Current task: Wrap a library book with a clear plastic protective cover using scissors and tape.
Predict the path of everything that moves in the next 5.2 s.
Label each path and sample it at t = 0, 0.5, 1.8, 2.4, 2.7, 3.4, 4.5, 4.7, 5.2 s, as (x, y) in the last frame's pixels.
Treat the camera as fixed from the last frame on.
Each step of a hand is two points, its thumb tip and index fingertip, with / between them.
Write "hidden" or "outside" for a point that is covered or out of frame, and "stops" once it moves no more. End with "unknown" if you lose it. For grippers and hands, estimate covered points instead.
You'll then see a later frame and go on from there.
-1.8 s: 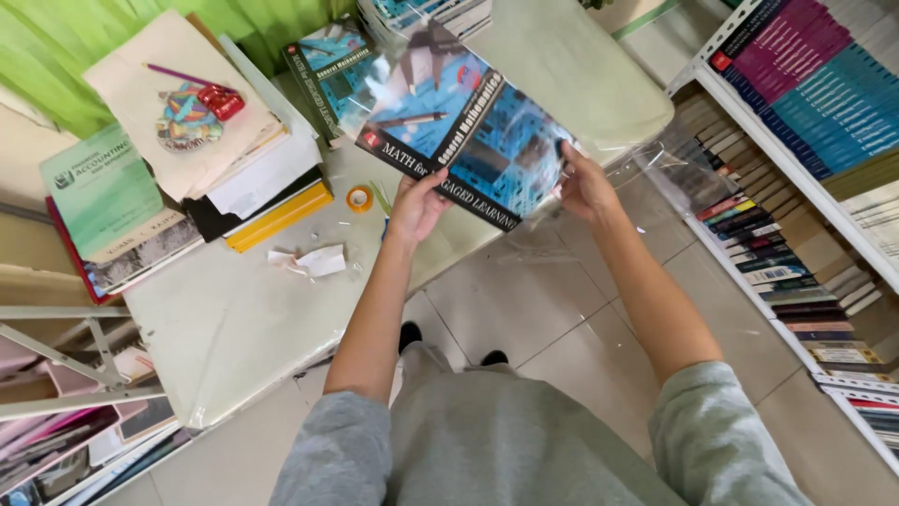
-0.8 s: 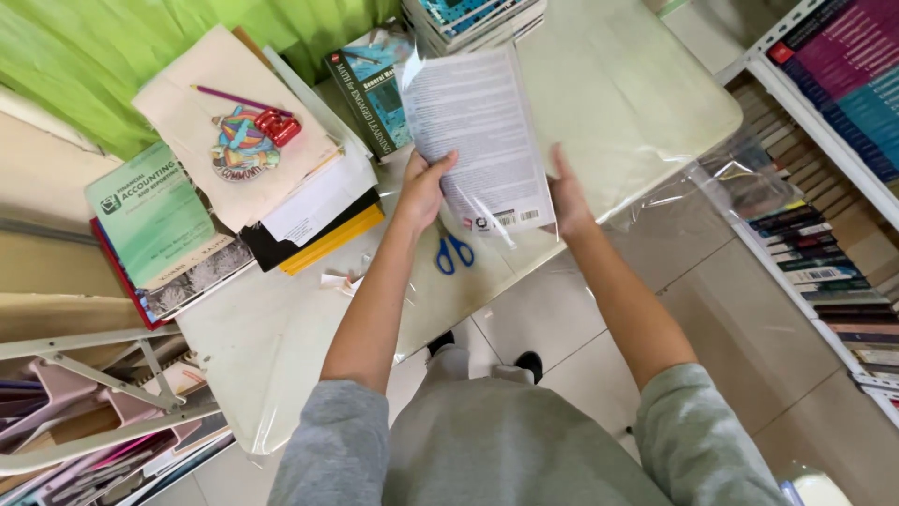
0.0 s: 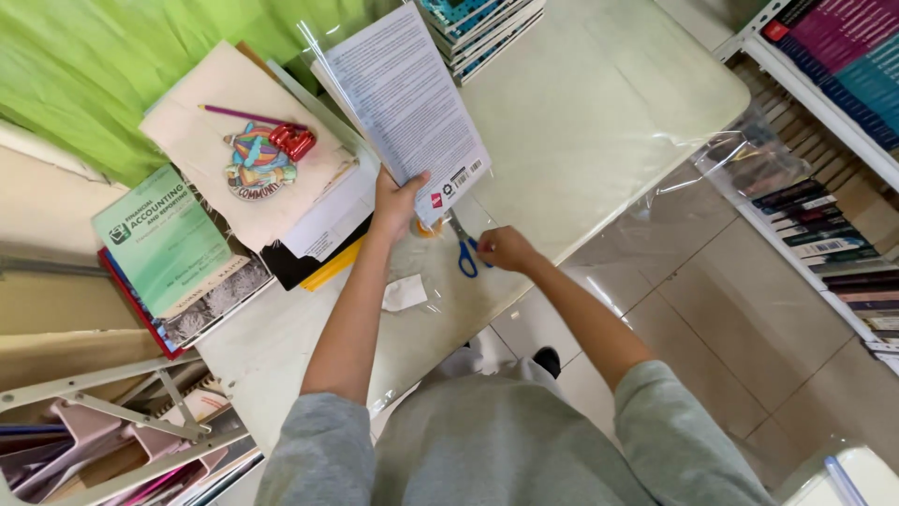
plastic-covered math textbook: (402, 115) (420, 114) (410, 64) (423, 70) (413, 72) (417, 77) (433, 90) (433, 95) (430, 87)
blue-handled scissors: (462, 240) (495, 228) (599, 191) (597, 195) (598, 201) (589, 192) (567, 163) (556, 164) (548, 136)
left hand: (427, 174)/(412, 152) (435, 180)/(420, 156) (429, 141)/(418, 111) (434, 138)/(430, 112) (425, 134)/(421, 111) (426, 141)/(419, 114) (469, 148)/(467, 125) (468, 148)/(468, 124) (467, 140)/(465, 117)
right hand: (477, 256)/(483, 252) (506, 245)/(519, 226) (601, 203)/(602, 222) (597, 213)/(610, 231) (600, 217)/(609, 233) (588, 206)/(601, 224) (557, 182)/(561, 201) (544, 181)/(551, 203) (539, 151)/(541, 176)

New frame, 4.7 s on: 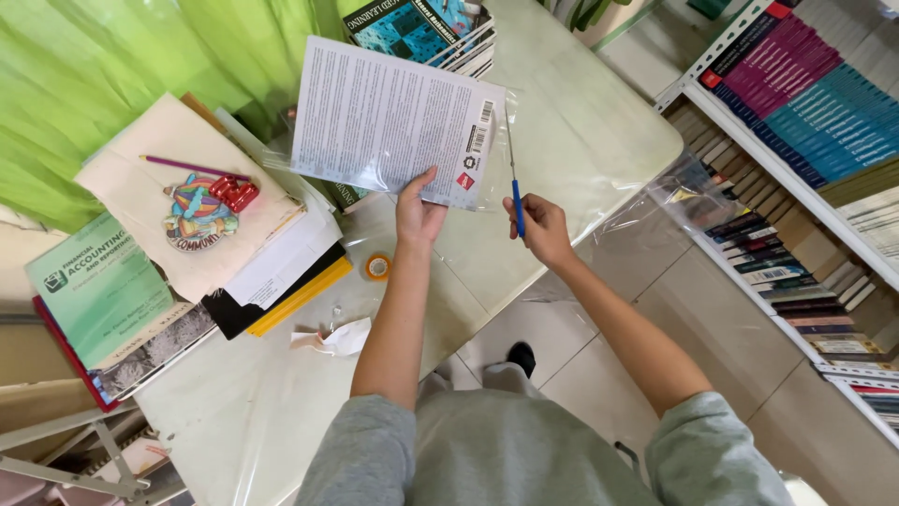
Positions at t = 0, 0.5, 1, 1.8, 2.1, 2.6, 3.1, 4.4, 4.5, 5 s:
plastic-covered math textbook: (396, 124) (392, 116) (384, 115) (362, 120) (356, 140) (342, 136) (360, 153) (359, 173) stops
blue-handled scissors: (514, 183) (505, 156) (498, 147) (507, 172) (509, 181) (507, 189) (512, 193) (515, 214) stops
left hand: (432, 172)/(431, 150) (431, 164)/(428, 143) (429, 162)/(426, 140) (403, 168)/(402, 141) (387, 167)/(380, 137) (377, 161)/(371, 133) (365, 150)/(360, 137) (331, 127)/(358, 119) (334, 124)/(360, 116) (333, 112)/(360, 109)
right hand: (505, 200)/(514, 221) (498, 171)/(502, 195) (489, 160)/(489, 193) (508, 186)/(507, 219) (515, 193)/(514, 226) (513, 203)/(515, 236) (514, 208)/(523, 243) (518, 233)/(529, 253) (523, 236)/(535, 256) (521, 238)/(544, 261)

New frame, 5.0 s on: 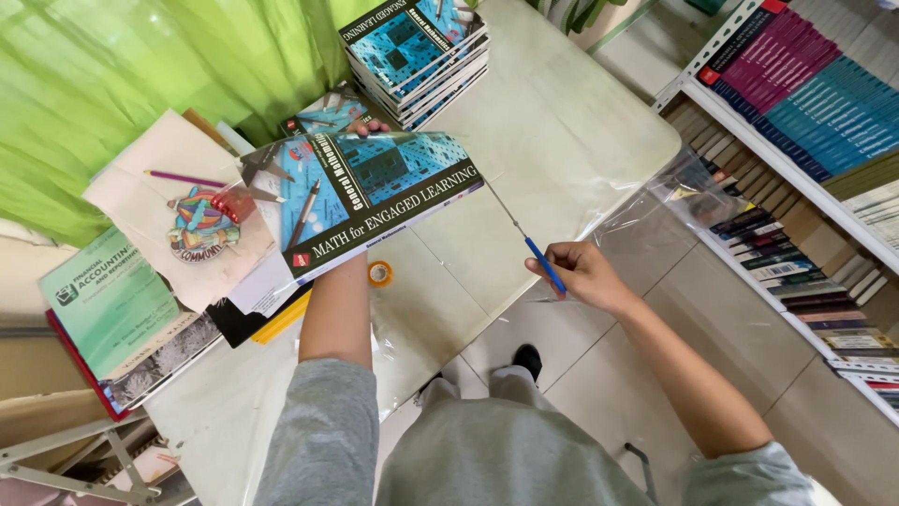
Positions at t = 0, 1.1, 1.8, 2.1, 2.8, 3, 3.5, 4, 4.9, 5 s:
plastic-covered math textbook: (360, 194) (399, 180) (485, 166) (482, 168) (475, 168) (471, 174) (443, 159) (459, 156) (470, 184) (455, 181)
blue-handled scissors: (527, 240) (523, 168) (581, 143) (603, 140) (592, 162) (568, 167) (534, 185) (537, 154) (563, 172) (539, 180)
left hand: (333, 141)/(360, 136) (384, 171)/(391, 144) (438, 183)/(440, 162) (437, 180)/(439, 157) (430, 169)/(450, 157) (429, 165)/(449, 156) (420, 158)/(472, 168) (440, 157)/(456, 158) (461, 200)/(479, 190) (468, 202)/(487, 194)
right hand: (529, 262)/(553, 285) (479, 208)/(503, 185) (542, 168)/(550, 157) (556, 166)/(570, 155) (574, 151)/(561, 175) (537, 191)/(539, 191) (511, 219)/(513, 213) (516, 176)/(515, 181) (526, 205)/(536, 193) (510, 213)/(523, 201)

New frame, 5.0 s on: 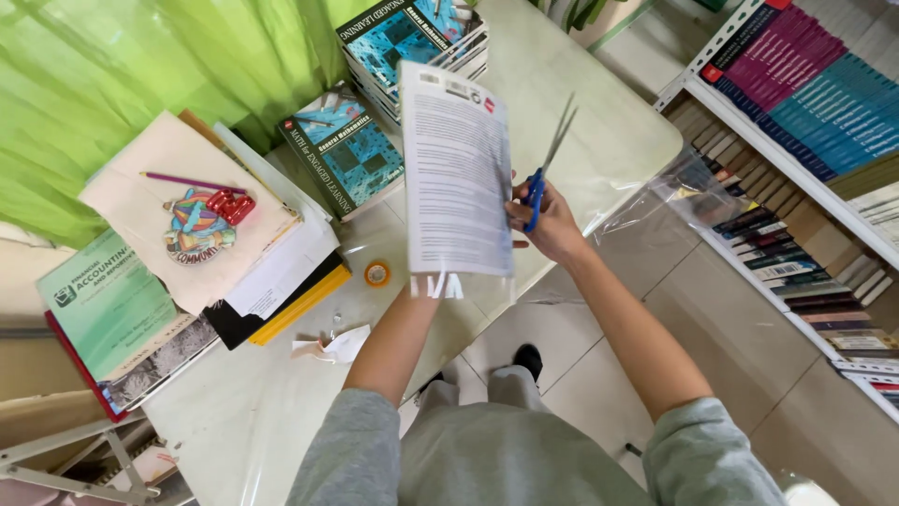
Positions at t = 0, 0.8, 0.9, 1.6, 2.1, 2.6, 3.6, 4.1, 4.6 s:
plastic-covered math textbook: (457, 174) (486, 158) (492, 164) (416, 93) (412, 73) (419, 70) (418, 58) (423, 60) (424, 66)
blue-handled scissors: (541, 173) (560, 156) (573, 156) (571, 226) (555, 216) (558, 210) (567, 220) (564, 206) (562, 209)
left hand: (469, 195)/(489, 187) (461, 195)/(443, 164) (457, 194)/(444, 161) (415, 166)/(394, 126) (411, 144)/(389, 106) (418, 140)/(396, 102) stops
right hand: (512, 207)/(525, 195) (530, 193)/(551, 180) (539, 189)/(561, 179) (569, 241)/(569, 270) (553, 231)/(561, 257) (553, 226)/(566, 253) (565, 234)/(581, 260) (557, 225)/(571, 250) (553, 228)/(570, 253)

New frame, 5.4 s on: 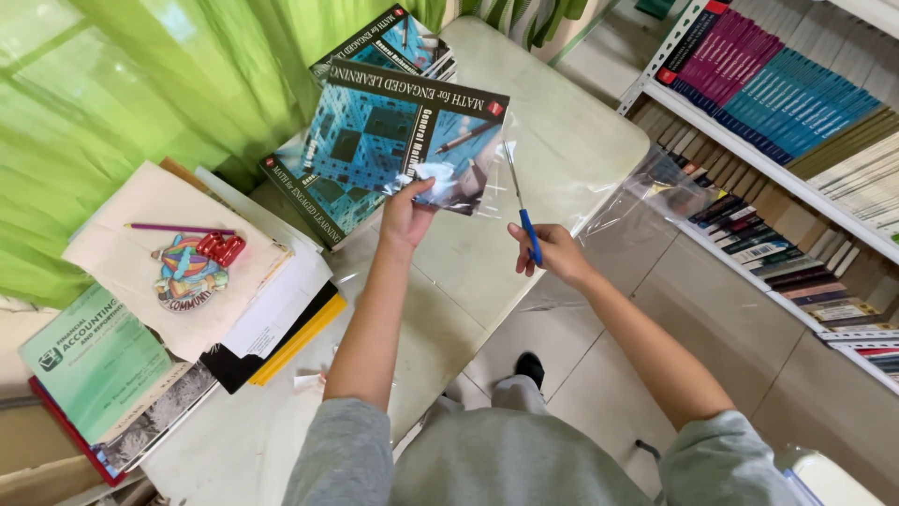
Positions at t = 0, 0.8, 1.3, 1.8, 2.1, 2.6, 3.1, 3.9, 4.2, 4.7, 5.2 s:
plastic-covered math textbook: (407, 138) (427, 216) (439, 200) (414, 136) (401, 132) (391, 139) (389, 141) (372, 138) (368, 137) (388, 141) (382, 141)
blue-handled scissors: (523, 212) (523, 226) (529, 227) (532, 187) (524, 172) (509, 166) (512, 167) (519, 185) (533, 190) (552, 203) (544, 213)
left hand: (429, 183)/(429, 161) (443, 220)/(458, 218) (450, 225)/(461, 222) (432, 182)/(445, 167) (416, 184)/(432, 170) (410, 188)/(426, 171) (411, 189)/(428, 174) (387, 172)/(400, 155) (381, 168)/(388, 144) (382, 160)/(386, 135) (374, 140)/(368, 126)
right hand: (513, 226)/(525, 257) (511, 237)/(525, 265) (520, 237)/(531, 265) (514, 203)/(524, 233) (505, 188)/(523, 222) (492, 181)/(503, 219) (494, 183)/(514, 225) (512, 201)/(525, 240) (527, 205)/(546, 245) (542, 220)/(566, 262) (532, 232)/(559, 273)

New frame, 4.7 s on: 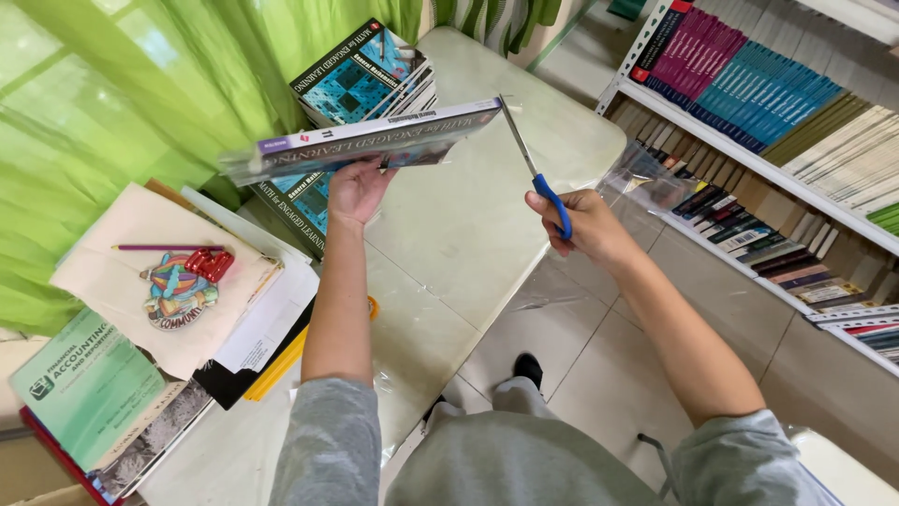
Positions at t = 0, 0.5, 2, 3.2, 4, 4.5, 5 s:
plastic-covered math textbook: (377, 143) (371, 145) (351, 176) (355, 175) (350, 177) (347, 210) (351, 237)
blue-handled scissors: (538, 179) (532, 190) (516, 232) (524, 231) (523, 231) (534, 180) (507, 185)
left hand: (372, 162)/(374, 138) (363, 145)/(356, 131) (302, 138)/(326, 125) (304, 127)/(335, 118) (300, 133)/(329, 122) (295, 173)/(321, 163) (302, 209)/(322, 201)
right hand: (530, 195)/(558, 235) (522, 208)/(553, 247) (510, 254)/(535, 279) (521, 249)/(551, 276) (519, 251)/(555, 274) (503, 203)/(499, 200) (472, 210)/(473, 206)

